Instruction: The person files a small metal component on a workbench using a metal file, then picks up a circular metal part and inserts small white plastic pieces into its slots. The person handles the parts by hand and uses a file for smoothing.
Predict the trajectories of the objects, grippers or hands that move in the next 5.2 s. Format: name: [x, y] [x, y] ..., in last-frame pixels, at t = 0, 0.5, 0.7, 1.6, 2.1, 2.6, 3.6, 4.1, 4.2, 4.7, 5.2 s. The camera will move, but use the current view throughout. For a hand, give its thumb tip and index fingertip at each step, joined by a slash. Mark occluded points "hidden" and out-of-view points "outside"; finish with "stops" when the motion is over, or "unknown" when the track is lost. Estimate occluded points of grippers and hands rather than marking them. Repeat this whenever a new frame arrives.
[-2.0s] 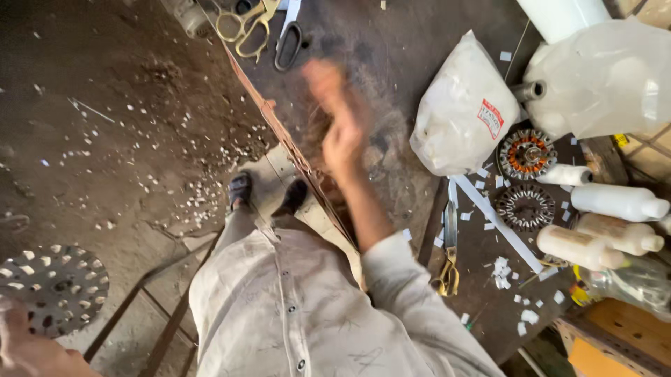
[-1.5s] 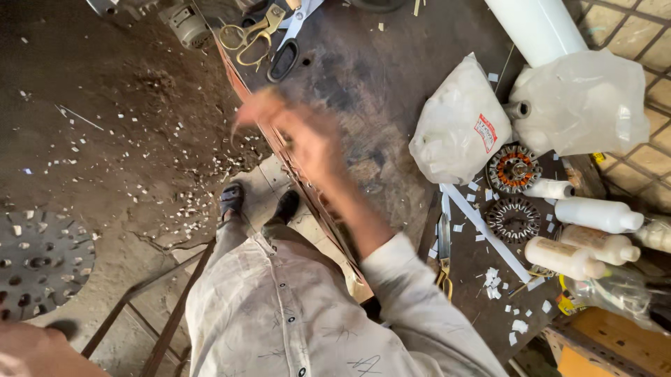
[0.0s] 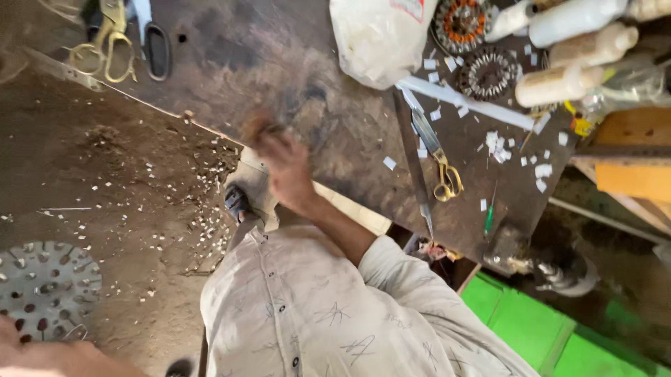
slotted circular metal stator core with shaft: hidden [53, 267] [84, 269] [309, 138] [521, 204] [521, 204] [334, 145] [326, 129] [323, 133] [332, 140] [327, 134]
brown wiping wad: [259, 127] [241, 135] [201, 148] hidden hidden hidden hidden hidden hidden hidden hidden
long flat metal file: [413, 159] [413, 159] [413, 159] [413, 159] [413, 159] [413, 159] [413, 159] [413, 159] [413, 159] [367, 195] [355, 214]
left hand: [13, 325]/[10, 310] [64, 265]/[70, 276] [87, 266]/[88, 269] [307, 132]/[302, 126] [539, 239]/[559, 224] [605, 262]/[619, 249] [335, 155]/[330, 117] [331, 128]/[335, 108] [330, 128]/[333, 109] [342, 133]/[344, 113] [337, 126]/[337, 107]
right hand: [279, 160]/[263, 144] [261, 171]/[246, 163] [227, 167]/[207, 166] [444, 263]/[451, 253] [648, 139]/[669, 124] outside [400, 115]/[399, 109] [379, 90]/[384, 86] [387, 97]/[392, 89] [418, 246]/[431, 238] [391, 272]/[395, 265]

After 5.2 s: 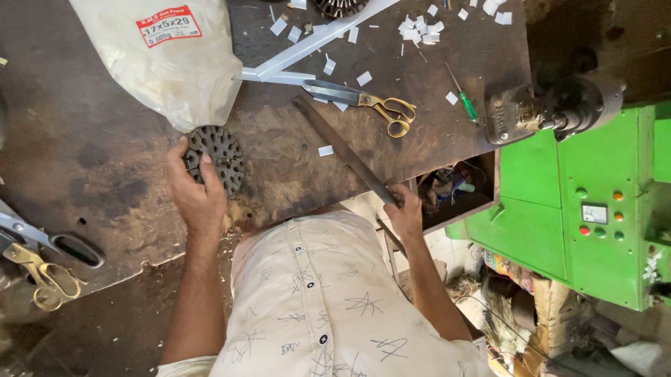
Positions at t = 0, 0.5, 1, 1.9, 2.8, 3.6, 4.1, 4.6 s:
slotted circular metal stator core with shaft: [214, 160] [217, 165] [250, 162] [254, 159] [250, 154] [242, 152] [249, 153] [244, 157]
long flat metal file: [344, 150] [442, 228] hidden hidden hidden hidden hidden hidden
gold-handled scissors: [365, 101] [365, 101] [365, 101] [410, 102] [414, 91] stops
small white plastic piece: [364, 79] [364, 79] [364, 79] [352, 81] [251, 151] [246, 149] [244, 153] hidden
left hand: [203, 159]/[184, 143] [209, 161]/[191, 146] [244, 155]/[233, 141] [248, 150]/[238, 140] [245, 159]/[250, 148] [243, 155]/[234, 136] [241, 160]/[235, 140] [256, 156]/[222, 145]
right hand: [389, 204]/[390, 193] [456, 268]/[451, 272] [429, 178]/[437, 175] [368, 86]/[359, 76] [272, 149]/[273, 147] [265, 151]/[262, 145] [260, 150]/[259, 125] [262, 139]/[251, 129]

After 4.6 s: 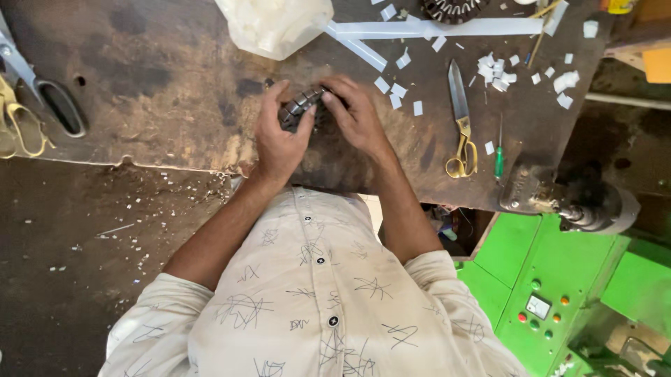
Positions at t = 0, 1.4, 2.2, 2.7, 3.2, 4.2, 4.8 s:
slotted circular metal stator core with shaft: [303, 108] [325, 138] [325, 138] [310, 98] [313, 98] [317, 98] [323, 101]
small white plastic piece: [398, 91] [398, 91] [398, 91] [398, 91] [398, 91] [392, 85] [323, 99]
left hand: [312, 112]/[286, 83] [324, 141]/[320, 118] [323, 136]/[323, 117] [307, 105]/[283, 55] [312, 105]/[298, 55] [323, 98]/[309, 61] [316, 90]/[319, 76]
right hand: [326, 99]/[321, 83] [342, 139]/[341, 129] [342, 136]/[340, 126] [324, 99]/[328, 77] [329, 103]/[337, 76] [395, 93]/[394, 80] [328, 111]/[333, 102]

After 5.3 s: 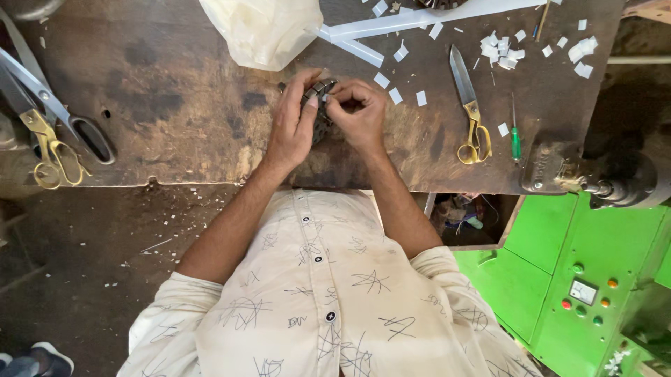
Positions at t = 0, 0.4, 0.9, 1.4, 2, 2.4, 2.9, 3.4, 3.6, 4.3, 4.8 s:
slotted circular metal stator core with shaft: [320, 105] [322, 101] [320, 100] [321, 100] [316, 105] [328, 109] [330, 117] [317, 94] [319, 89] [320, 105] [319, 109]
small white plastic piece: [395, 95] [395, 95] [395, 95] [395, 95] [395, 95] [395, 95] [395, 95] [391, 83] [395, 89] [341, 93] [329, 101]
left hand: [314, 97]/[316, 70] [315, 97]/[312, 69] [312, 98]/[307, 70] [310, 98]/[305, 68] [309, 100]/[304, 69] [323, 114]/[320, 84] [336, 124]/[323, 87] [324, 97]/[308, 67] [321, 88]/[305, 56] [315, 86]/[317, 75] [309, 97]/[320, 80]
right hand: [329, 101]/[331, 103] [327, 106]/[329, 97] [323, 98]/[342, 67] [321, 100]/[326, 71] [321, 103]/[330, 77] [337, 113]/[344, 90] [348, 122]/[346, 97] [385, 85]/[388, 71] [397, 90]/[398, 77] [342, 107]/[346, 94] [332, 106]/[335, 111]

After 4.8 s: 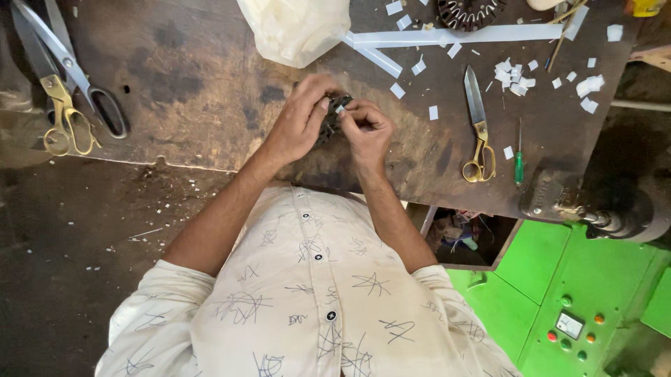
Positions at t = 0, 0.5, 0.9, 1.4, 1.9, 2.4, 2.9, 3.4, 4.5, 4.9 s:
slotted circular metal stator core with shaft: [332, 115] [336, 112] [334, 113] [335, 116] [330, 130] [335, 131] [332, 132] [327, 111] [343, 115] [337, 111]
small white plastic piece: [397, 90] [397, 90] [397, 90] [397, 90] [397, 90] [397, 90] [397, 90] hidden [333, 113] [331, 110]
left hand: [324, 103]/[336, 87] [326, 102]/[329, 71] [325, 102]/[330, 73] [323, 103]/[328, 74] [324, 143]/[326, 107] [328, 146]/[330, 108] [323, 139]/[325, 105] [317, 99]/[314, 69] [329, 102]/[341, 93] [329, 99]/[341, 83]
right hand: [343, 114]/[346, 119] [338, 113]/[341, 110] [341, 109]/[352, 97] [334, 111]/[352, 84] [346, 136]/[349, 120] [345, 131]/[353, 120] [341, 132]/[346, 117] [389, 101]/[393, 81] [347, 121]/[353, 111] [344, 107]/[346, 111]

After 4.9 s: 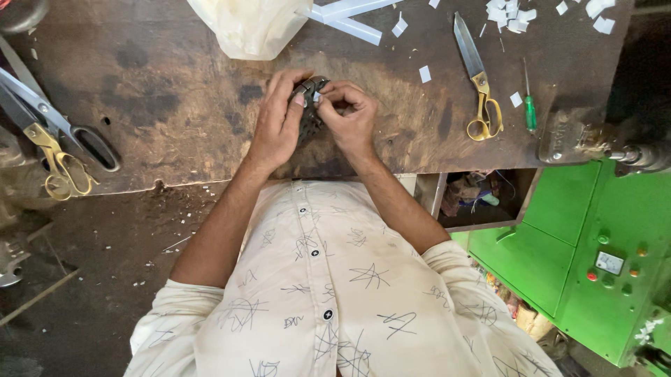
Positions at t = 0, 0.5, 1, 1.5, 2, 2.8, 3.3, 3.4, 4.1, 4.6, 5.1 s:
slotted circular metal stator core with shaft: [310, 107] [312, 103] [304, 110] [290, 121] [308, 115] [318, 147] [306, 137] [302, 134] [285, 108] [287, 108] [288, 102]
left hand: [299, 96]/[308, 75] [298, 96]/[300, 70] [287, 105]/[287, 77] [278, 110]/[275, 82] [296, 118]/[294, 88] [315, 151]/[305, 133] [309, 144]/[293, 117] [304, 137]/[285, 109] [290, 110]/[253, 76] [293, 112]/[259, 74] [288, 112]/[257, 66]
right hand: [321, 98]/[324, 101] [317, 103]/[319, 97] [305, 105]/[324, 68] [294, 112]/[302, 84] [317, 117]/[316, 94] [334, 142]/[334, 132] [327, 129]/[323, 117] [324, 123]/[319, 111] [305, 101]/[300, 86] [309, 101]/[304, 84] [301, 104]/[297, 78]

